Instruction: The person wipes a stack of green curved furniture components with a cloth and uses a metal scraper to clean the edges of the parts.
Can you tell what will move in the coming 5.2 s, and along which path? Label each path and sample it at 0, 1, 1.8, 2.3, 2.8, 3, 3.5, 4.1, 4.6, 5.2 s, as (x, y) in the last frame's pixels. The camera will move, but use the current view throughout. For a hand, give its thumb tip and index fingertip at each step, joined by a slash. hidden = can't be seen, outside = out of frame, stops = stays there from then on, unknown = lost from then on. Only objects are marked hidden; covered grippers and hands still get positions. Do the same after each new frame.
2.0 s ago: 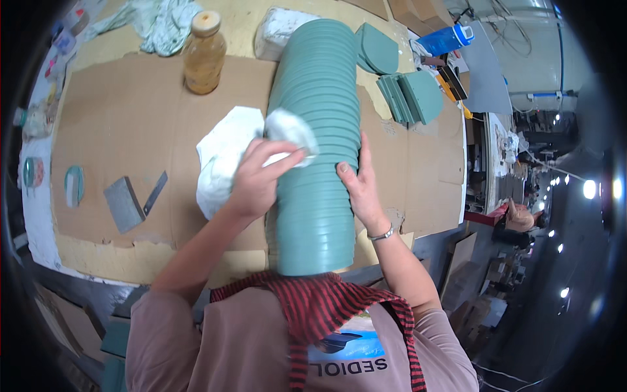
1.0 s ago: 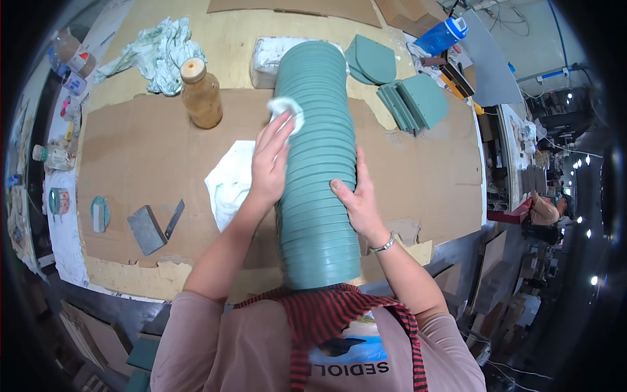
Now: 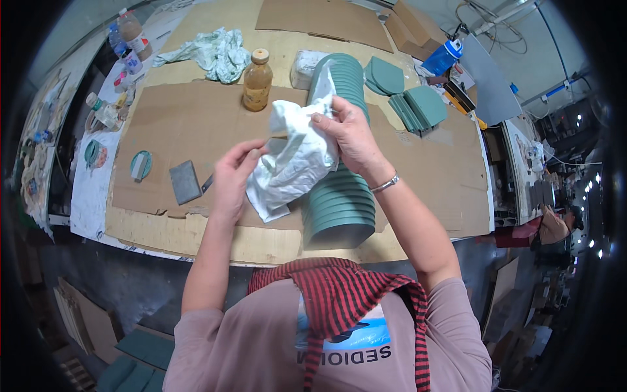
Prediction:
white wiping cloth: (293, 159) (259, 158) (240, 147) (243, 149) (244, 150) (241, 150) (240, 147) (279, 126) (280, 117) (286, 98)
plastic bottle of amber liquid: (258, 82) (258, 82) (244, 89) (271, 72) (264, 78) (239, 82) (232, 75) (229, 78) stops
left hand: (258, 147)/(264, 145) (244, 141)/(248, 132) (210, 123)/(218, 115) (210, 126)/(223, 117) (210, 128)/(222, 120) (203, 131)/(215, 122) (200, 136)/(212, 128) (310, 113)/(311, 101) (296, 103)/(298, 97) (299, 70)/(302, 71)
right hand: (309, 112)/(308, 109) (269, 118)/(279, 115) (259, 98)/(252, 77) (272, 81)/(261, 73) (263, 84)/(257, 81) (256, 86)/(246, 73) (228, 91)/(238, 61) (352, 105)/(362, 100) (346, 106)/(356, 101) (342, 100)/(362, 90)

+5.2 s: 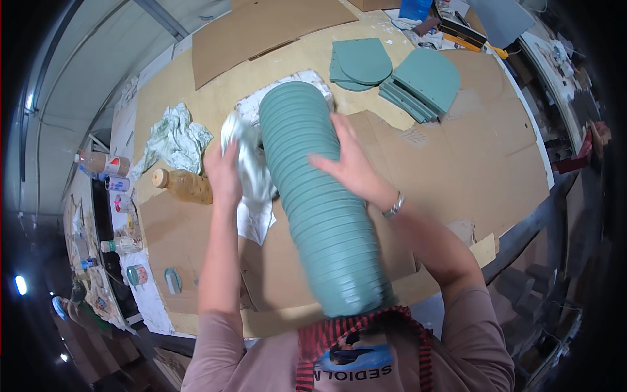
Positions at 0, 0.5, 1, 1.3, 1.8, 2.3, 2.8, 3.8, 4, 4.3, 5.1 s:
white wiping cloth: (250, 176) (249, 145) (246, 161) (248, 182) (247, 182) (244, 168) (247, 183) (332, 280) (435, 248) (554, 239) (322, 205)
plastic bottle of amber liquid: (186, 185) (186, 185) (186, 185) (186, 185) (186, 185) (186, 185) (186, 185) (186, 185) (186, 185) (186, 185) (234, 211)
left hand: (245, 137)/(251, 130) (260, 123)/(261, 111) (261, 133)/(266, 123) (273, 157)/(280, 152) (273, 158)/(273, 146) (262, 164)/(261, 147) (276, 183)/(272, 162) (280, 256)/(298, 240) (260, 258)/(273, 244) (206, 209)/(202, 198) (241, 215)/(221, 184)
right hand: (309, 151)/(334, 110) (286, 121)/(316, 80) (291, 117)/(317, 79) (293, 115)/(319, 78) (297, 110)/(320, 75) (300, 102)/(317, 78) (351, 185)/(358, 157) (372, 262)/(350, 234) (537, 226)/(513, 194) (596, 245)/(591, 211) (331, 181)/(308, 172)

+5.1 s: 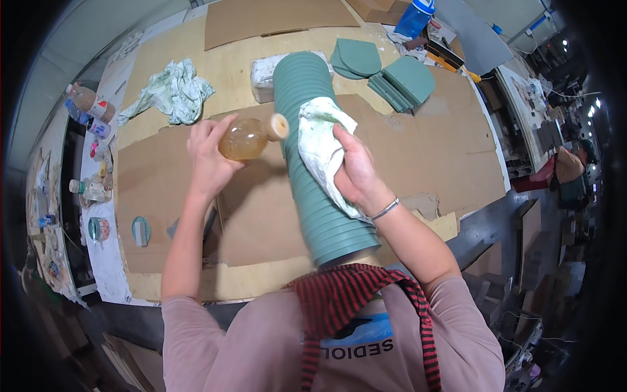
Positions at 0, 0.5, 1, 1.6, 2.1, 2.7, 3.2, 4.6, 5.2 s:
white wiping cloth: (323, 145) (327, 149) (335, 151) (416, 179) (365, 170) (371, 204) (377, 212) (364, 178) (360, 174)
plastic bottle of amber liquid: (245, 138) (245, 147) (247, 148) (181, 153) stops
left hand: (241, 153)/(235, 116) (224, 151)/(242, 120) (230, 161)/(230, 129) (192, 161)/(172, 146) (350, 253)/(334, 198) (344, 251)/(328, 198) (331, 255)/(281, 209) (352, 252)/(342, 206) (349, 259)/(336, 214)
right hand: (336, 124)/(315, 118) (342, 123)/(313, 119) (359, 122)/(327, 117) (452, 158)/(430, 144) (352, 176)/(350, 158) (353, 208)/(342, 200) (357, 222)/(352, 199) (349, 153)/(335, 166) (336, 147)/(327, 161)

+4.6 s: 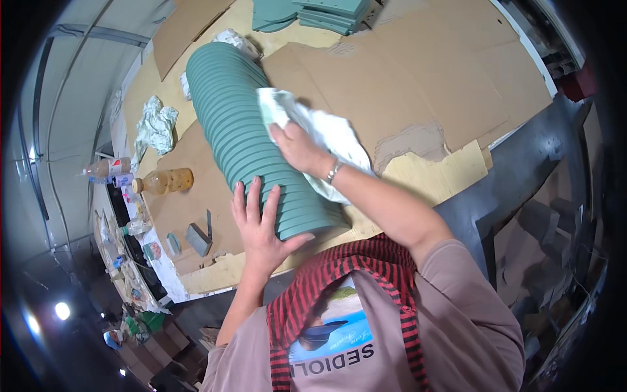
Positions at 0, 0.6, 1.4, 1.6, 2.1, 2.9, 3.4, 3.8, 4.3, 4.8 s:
white wiping cloth: (318, 135) (316, 131) (324, 130) (309, 121) (308, 121) (305, 124) (300, 126) (298, 124) (300, 114) (313, 117)
left hand: (312, 230)/(276, 187) (313, 239)/(276, 196) (315, 238)/(279, 198) (269, 207)/(239, 168) (248, 153)/(221, 125) (249, 156)/(222, 127) stops
right hand: (280, 120)/(282, 136) (270, 118)/(277, 132) (289, 142)/(292, 136) (277, 130)/(270, 116) (282, 139)/(275, 122) (280, 95)/(274, 89) (253, 104)/(257, 94) (256, 104)/(259, 94) (275, 77)/(268, 71) (291, 75)/(289, 81)

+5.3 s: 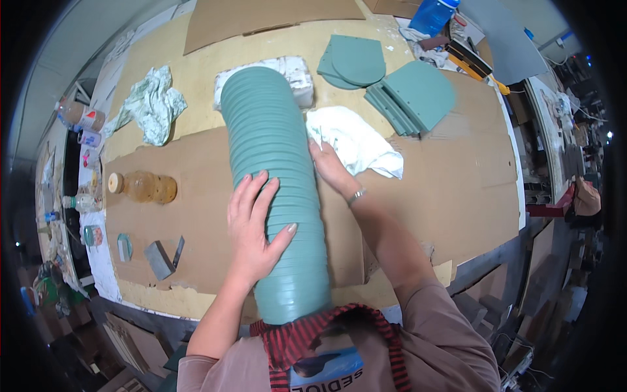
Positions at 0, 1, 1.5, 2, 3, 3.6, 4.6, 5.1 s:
white wiping cloth: (351, 141) (352, 148) (359, 144) (368, 166) (367, 178) stops
bunch of green curved panels: hidden hidden hidden hidden (294, 278) (283, 270) (281, 284) (280, 304)
left hand: (292, 223)/(276, 180) (275, 90)/(254, 64) (277, 87)/(256, 63) (275, 108)/(259, 77) (264, 268)/(254, 234) (257, 267)/(265, 244) (238, 260)/(249, 239) (236, 302)/(235, 255)
right hand: (309, 125)/(302, 126) (306, 126)/(298, 130) (303, 106)/(293, 114) (337, 149)/(345, 137) (309, 304)/(332, 233) (298, 305)/(294, 250) (317, 294)/(329, 242) (326, 308)/(327, 258)

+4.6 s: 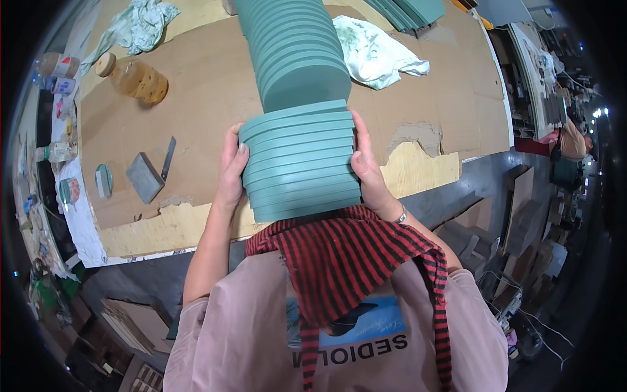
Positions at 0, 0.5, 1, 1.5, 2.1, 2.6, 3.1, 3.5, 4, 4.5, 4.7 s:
bunch of green curved panels: (299, 162) (302, 183) (311, 166) (314, 155) (318, 170) (317, 168) (313, 170) (314, 171) (312, 169) (315, 172) (315, 173)
bunch of green curved panels: (302, 64) (302, 64) (302, 64) (302, 64) (302, 64) (302, 64) (297, 75) (295, 77) (288, 75) (330, 69) (323, 72)
left hand: (244, 141)/(252, 123) (250, 184)/(238, 139) (264, 159)/(244, 125) (258, 156)/(243, 121) (272, 163)/(250, 121) (254, 141)/(236, 106) (315, 76)/(335, 29) (296, 86)/(313, 38) (295, 94)/(303, 46) (311, 81)/(324, 33) (289, 101)/(298, 45)
right hand: (351, 153)/(349, 107) (363, 171)/(347, 128) (373, 144)/(349, 116) (373, 128)/(354, 104) (363, 151)/(354, 114) (358, 136)/(351, 103) (351, 137)/(347, 108) (348, 141)/(343, 115) (345, 138)/(341, 113) (345, 144)/(344, 116) (349, 145)/(350, 116)

